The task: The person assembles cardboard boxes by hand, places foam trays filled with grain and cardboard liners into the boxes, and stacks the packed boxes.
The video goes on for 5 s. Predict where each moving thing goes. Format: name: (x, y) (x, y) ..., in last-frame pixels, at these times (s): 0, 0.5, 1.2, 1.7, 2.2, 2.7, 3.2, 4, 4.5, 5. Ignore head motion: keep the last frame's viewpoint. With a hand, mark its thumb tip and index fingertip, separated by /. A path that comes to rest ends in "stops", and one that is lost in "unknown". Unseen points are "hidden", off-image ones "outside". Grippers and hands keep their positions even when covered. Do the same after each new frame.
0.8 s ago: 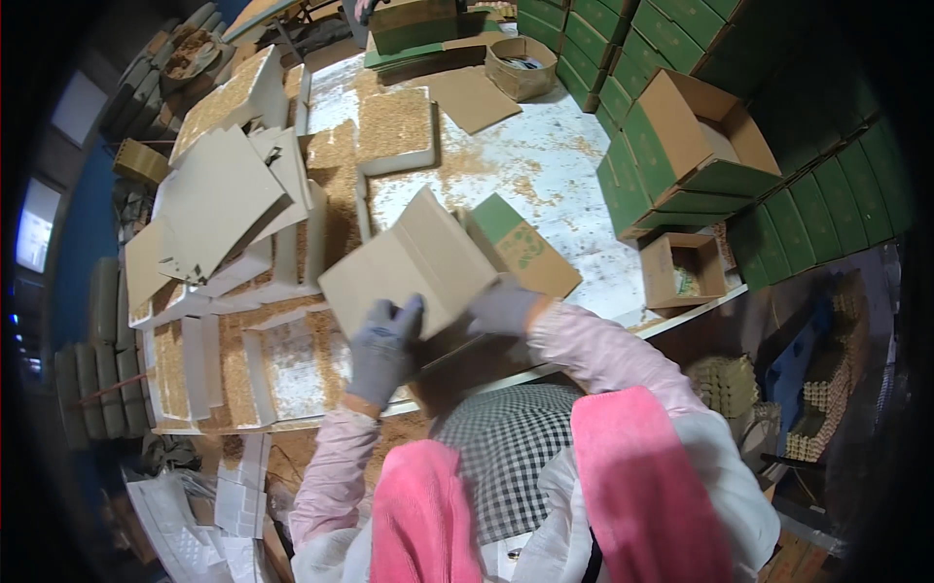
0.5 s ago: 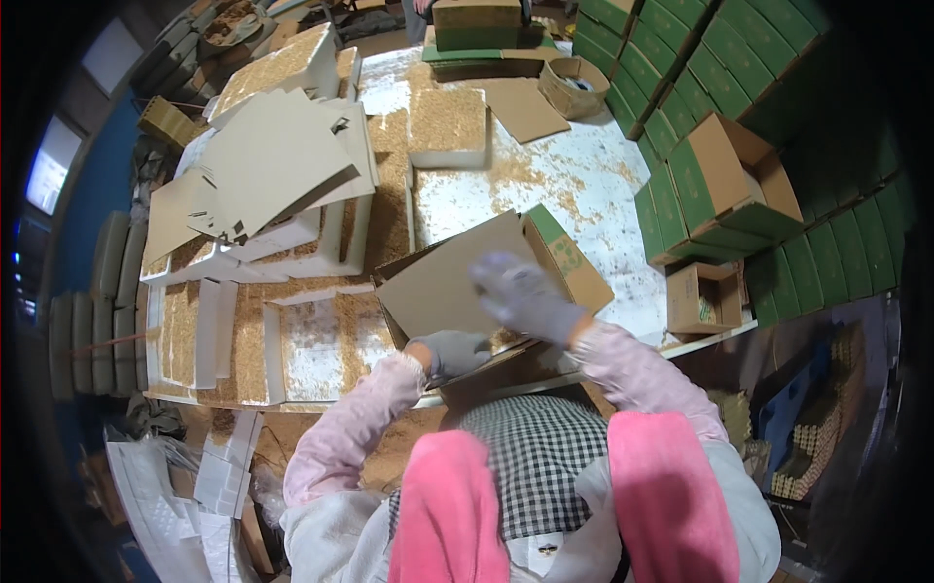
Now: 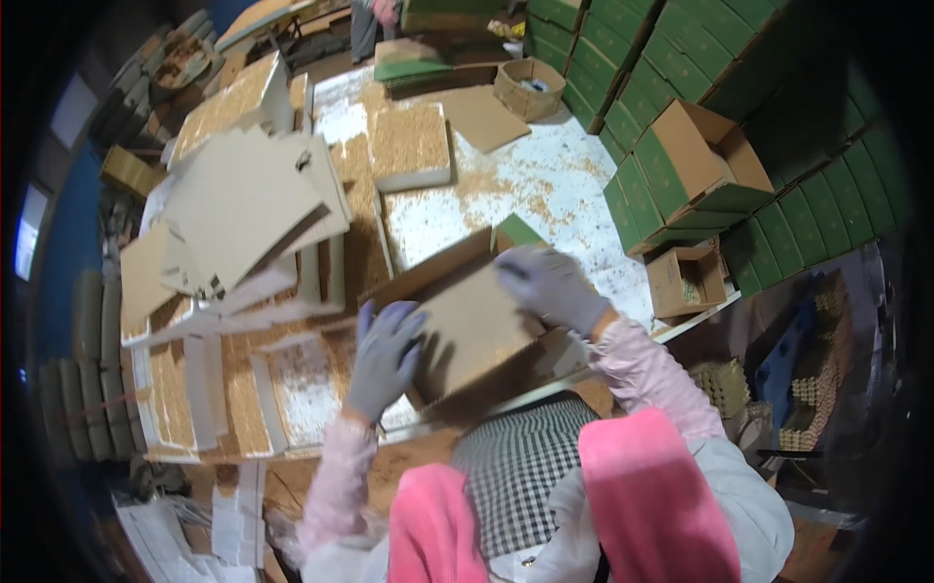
green and brown cardboard box: (460, 326) (459, 323) (712, 151) (728, 143) stops
grey-beige cardboard liner sheet: (468, 328) (482, 315) (727, 142) (748, 143) stops
green and brown cardboard box: (518, 238) (518, 238) (518, 238) (501, 308) (513, 337) (522, 307) (519, 316) (453, 358) (454, 355) (460, 314)
white foam tray of grain: (410, 144) (410, 144) (410, 144) (410, 144) (410, 144) (410, 144) (410, 144) (410, 144) (444, 151) (555, 289)
left hand: (409, 350)/(406, 321) (405, 355)/(393, 345) (685, 148)/(648, 127) (483, 389)/(427, 337) (423, 432)/(399, 394) (488, 325)/(472, 270) (513, 346)/(486, 307) (405, 413)/(374, 391) (396, 390)/(368, 373) (420, 280)/(409, 274)
right hand: (511, 288)/(511, 278) (484, 312)/(494, 276) (746, 215)/(738, 204) (576, 335)/(586, 282) (608, 277)/(580, 230) (534, 297)/(549, 222) (566, 277)/(554, 253) (459, 153)/(462, 162) (485, 157)/(487, 158) (610, 215)/(590, 219)

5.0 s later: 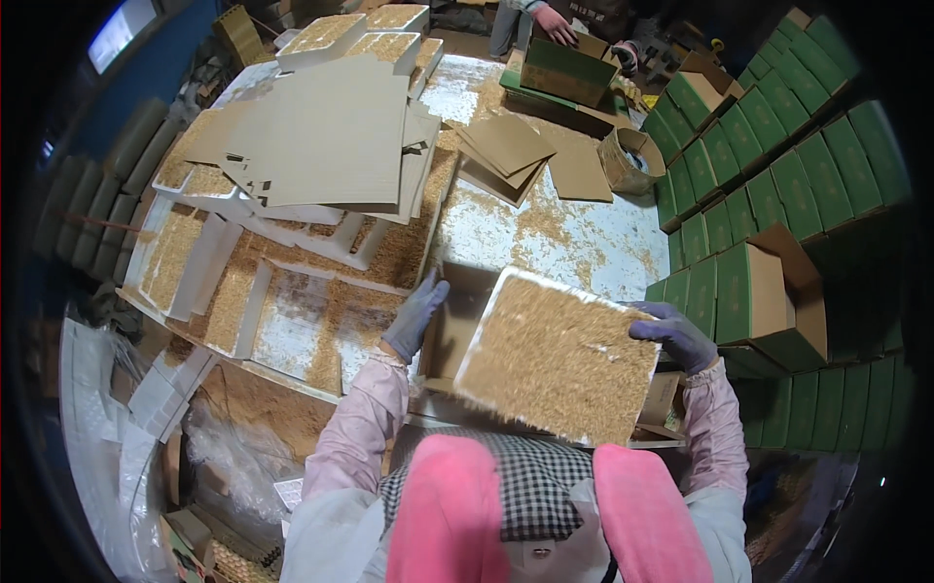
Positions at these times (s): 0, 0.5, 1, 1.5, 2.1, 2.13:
green and brown cardboard box: (464, 332) (487, 358) (510, 381) stops
white foam tray of grain: (558, 356) (487, 357) (500, 363) (500, 363) hidden hidden
grey-beige cardboard liner sheet: (324, 134) (324, 134) (320, 133) (415, 80) (531, 345) (518, 346)
left hand: (445, 283)/(437, 272) (426, 303)/(426, 274) (304, 188)/(318, 145) (366, 171)/(383, 146) (465, 364)/(458, 360) (459, 367)/(451, 362)
right hand: (638, 316)/(619, 309) (531, 331)/(521, 303) (592, 354)/(588, 349) (645, 405)/(645, 409) (561, 344)/(558, 335) (562, 342)/(559, 333)

